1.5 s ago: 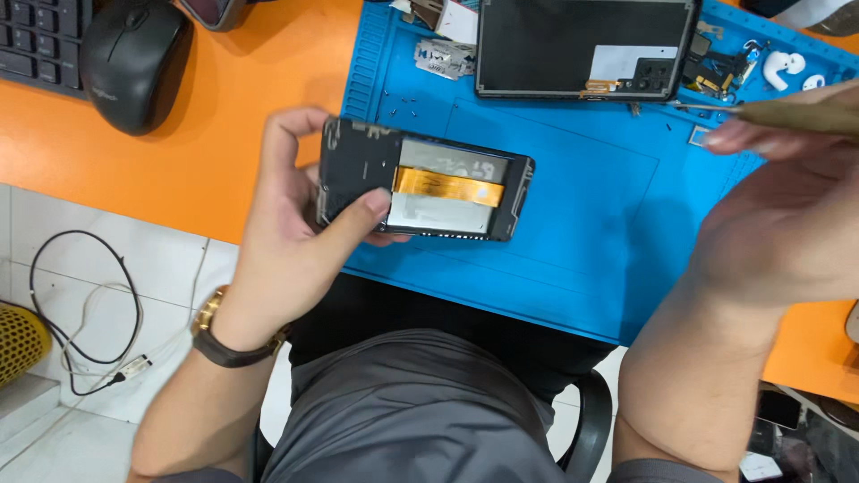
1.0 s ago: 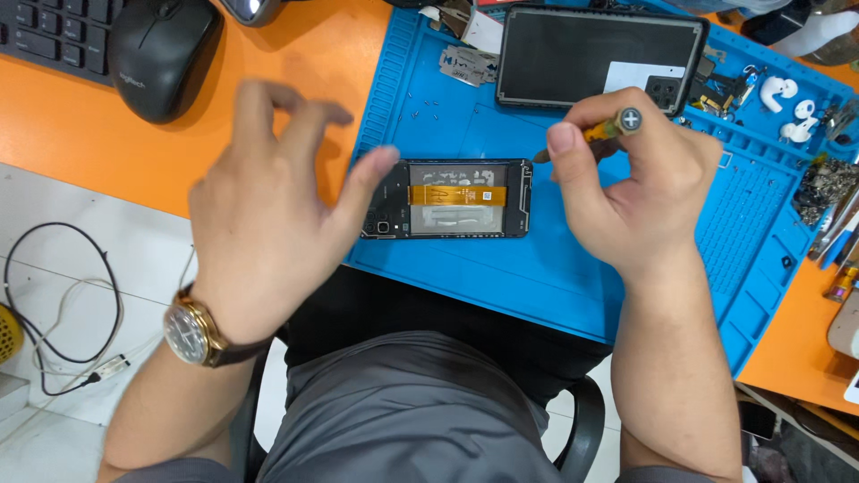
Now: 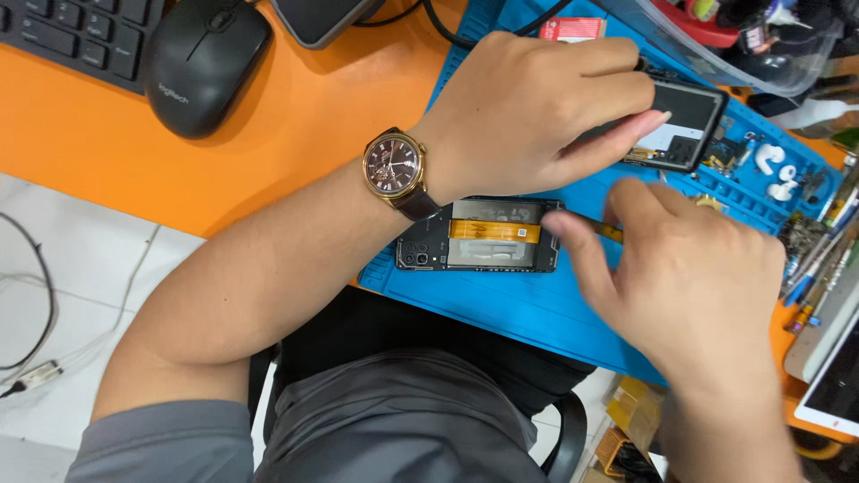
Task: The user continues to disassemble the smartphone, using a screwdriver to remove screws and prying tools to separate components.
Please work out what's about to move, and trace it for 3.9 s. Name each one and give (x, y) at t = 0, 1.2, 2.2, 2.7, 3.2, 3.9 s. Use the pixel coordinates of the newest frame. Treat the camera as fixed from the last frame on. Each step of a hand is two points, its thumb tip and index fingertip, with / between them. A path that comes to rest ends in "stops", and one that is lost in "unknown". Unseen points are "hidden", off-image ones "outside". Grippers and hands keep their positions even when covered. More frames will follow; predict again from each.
yellow and tan precision screwdriver: (601, 229) (604, 226) (687, 173) (635, 220) (630, 220) (615, 229)
left hand: (652, 116)/(618, 115) (648, 62)/(592, 86) (648, 94)/(605, 105) (636, 94)/(597, 104) stops
right hand: (555, 218)/(621, 217) (586, 221)/(591, 224) (700, 162)/(675, 162) (629, 221)/(624, 207) (620, 218)/(618, 207) (593, 229)/(603, 216)

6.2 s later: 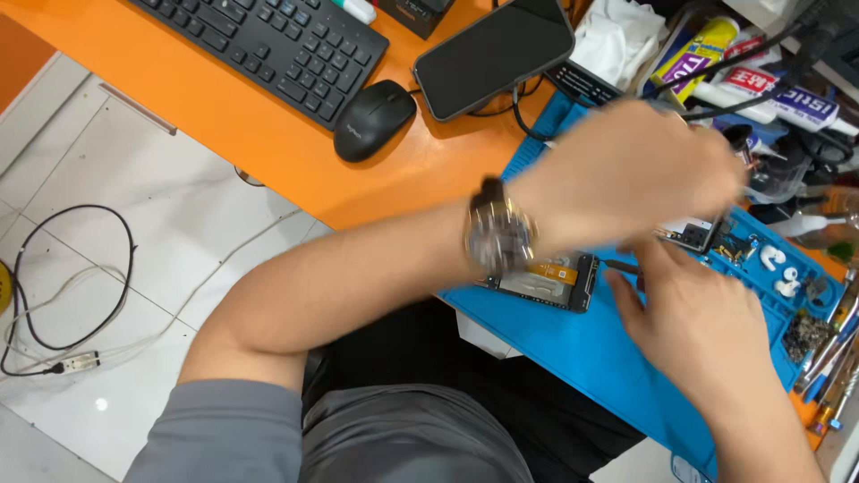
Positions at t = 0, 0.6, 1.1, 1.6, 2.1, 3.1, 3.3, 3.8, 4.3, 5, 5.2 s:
yellow and tan precision screwdriver: (634, 270) (599, 220) (716, 258) (749, 256) (748, 265) (714, 252) (701, 249) (780, 322) (673, 293) (654, 300) (620, 296)
left hand: (685, 164)/(670, 193) (642, 96)/(626, 100) (647, 210)/(663, 180) (657, 242)/(664, 232) (659, 236)/(663, 227) (650, 221)/(641, 216) (645, 229)/(642, 204) (651, 205)/(625, 202) (646, 180)/(625, 182) (648, 172)/(614, 181) (642, 178)/(610, 188)
right hand: (617, 273)/(646, 285) (589, 215)/(594, 214) (743, 256)/(711, 250) (766, 256)/(753, 251) (757, 264)/(742, 262) (706, 243)/(716, 242) (695, 239)/(710, 239) (795, 306)/(745, 316) (664, 293)/(668, 281) (627, 305)/(629, 279) (640, 321)/(609, 301)

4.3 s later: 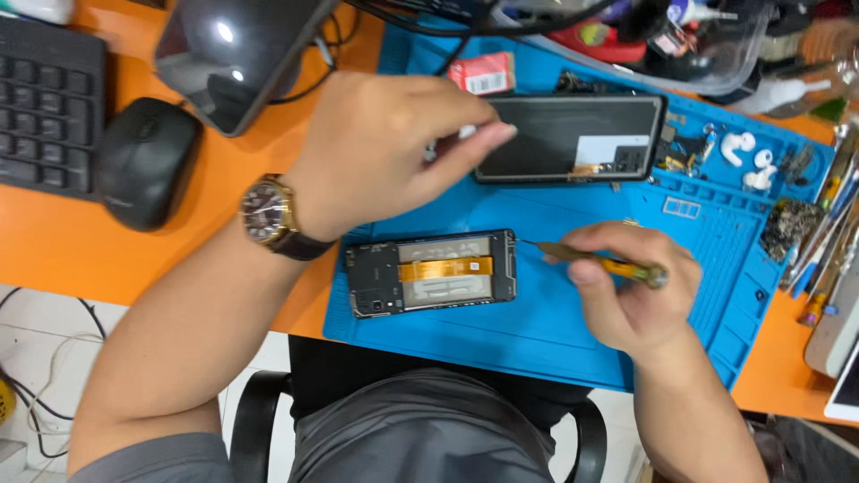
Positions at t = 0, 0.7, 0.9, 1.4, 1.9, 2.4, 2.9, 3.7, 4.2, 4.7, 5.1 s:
yellow and tan precision screwdriver: (591, 260) (564, 284) (535, 269) (552, 257) (540, 256) (551, 278) (485, 204) (652, 206) (651, 226) (656, 227) (663, 240)
left hand: (504, 137)/(487, 137) (497, 131)/(469, 143) (488, 147)/(467, 155) (480, 163)/(454, 169) (471, 130)/(461, 145) (424, 110)/(403, 130) (439, 78)/(423, 99) (506, 248)/(528, 230) (509, 229)/(534, 215) (516, 218)/(541, 210) (522, 214)/(542, 209)
right hand: (578, 267)/(585, 241) (535, 296)/(530, 263) (562, 296)/(523, 279) (538, 268)/(573, 260) (546, 272)/(597, 277) (539, 298)/(548, 273) (456, 196)/(466, 189) (672, 215)/(654, 183) (680, 233)/(654, 203) (684, 238)/(662, 208) (681, 238)/(667, 216)

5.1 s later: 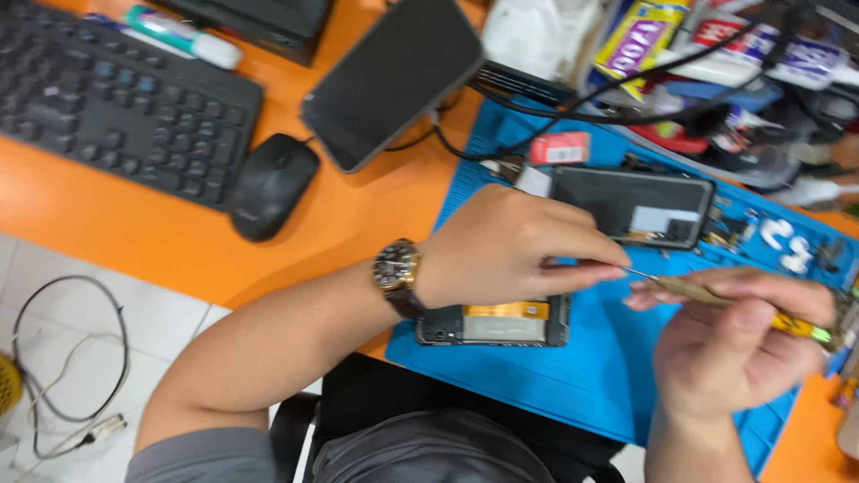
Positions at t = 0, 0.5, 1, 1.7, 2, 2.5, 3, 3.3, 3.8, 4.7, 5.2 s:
yellow and tan precision screwdriver: (732, 307) (730, 312) (730, 327) (720, 324) (718, 321) (752, 332) (721, 321) (714, 314) (729, 317) (721, 320) (733, 326)
right hand: (752, 306)/(732, 288) (740, 309)/(712, 287) (746, 328)/(721, 307) (727, 325)/(707, 303) (721, 321)/(703, 299) (763, 337)/(749, 311) (725, 319)/(713, 295) (711, 306)/(699, 286) (740, 322)/(718, 288) (722, 315)/(699, 291) (749, 332)/(719, 300)

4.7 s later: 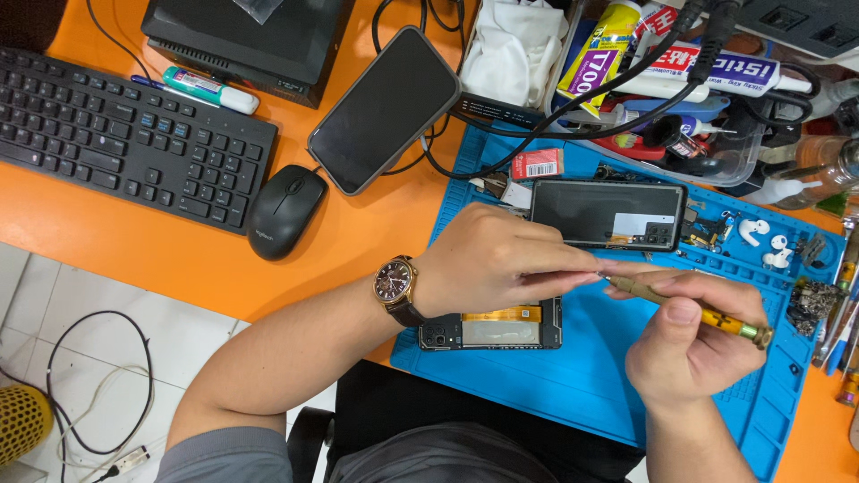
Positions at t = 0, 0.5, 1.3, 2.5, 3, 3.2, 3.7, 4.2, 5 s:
yellow and tan precision screwdriver: (685, 307) (694, 311) (692, 310) (584, 348) (554, 333) (558, 333) (561, 328) (577, 332) (660, 286)
left hand: (586, 277)/(607, 262) (585, 278)/(591, 270) (586, 282)/(588, 272) (568, 244)/(535, 241) (557, 259)/(546, 246) (556, 260)/(540, 250) (561, 269)/(546, 255) (564, 268)/(563, 247) (577, 259)/(575, 246)
right hand: (680, 301)/(666, 283) (703, 314)/(683, 290) (700, 312)/(676, 289) (561, 351)/(568, 336) (557, 355)/(558, 328) (552, 355)/(604, 360) (567, 340)/(608, 349) (562, 346)/(585, 329) (659, 288)/(661, 271)

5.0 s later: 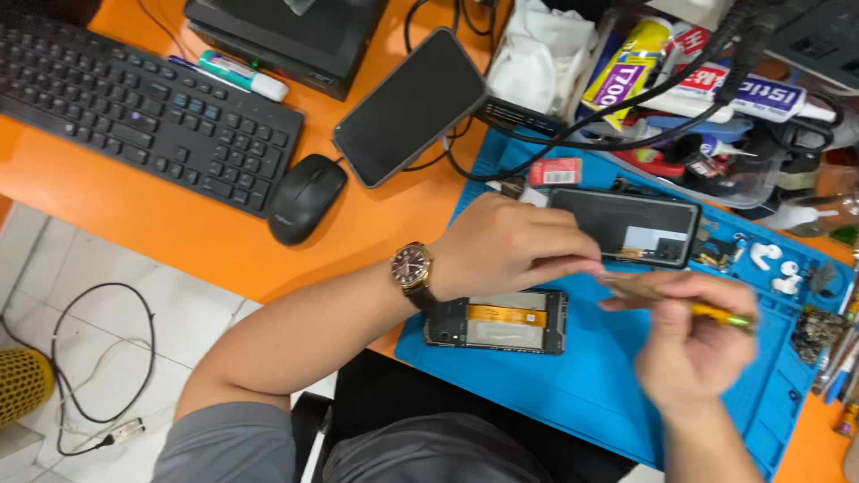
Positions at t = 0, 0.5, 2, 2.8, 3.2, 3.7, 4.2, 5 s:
yellow and tan precision screwdriver: (676, 301) (688, 330) (687, 322) (679, 314) (652, 395) (606, 380) (589, 384) (556, 357)
left hand: (596, 267)/(594, 254) (597, 268)/(603, 255) (596, 279)/(596, 266) (595, 290)/(601, 250) (594, 257)/(588, 232) (592, 249)/(582, 232) (581, 254)/(567, 243) (590, 258)/(552, 247)
right hand: (676, 303)/(678, 285) (684, 334)/(675, 314) (682, 330)/(686, 305) (657, 308)/(662, 300) (635, 394)/(635, 377) (587, 379)/(593, 369) (569, 385)/(576, 369) (561, 379)/(558, 355)

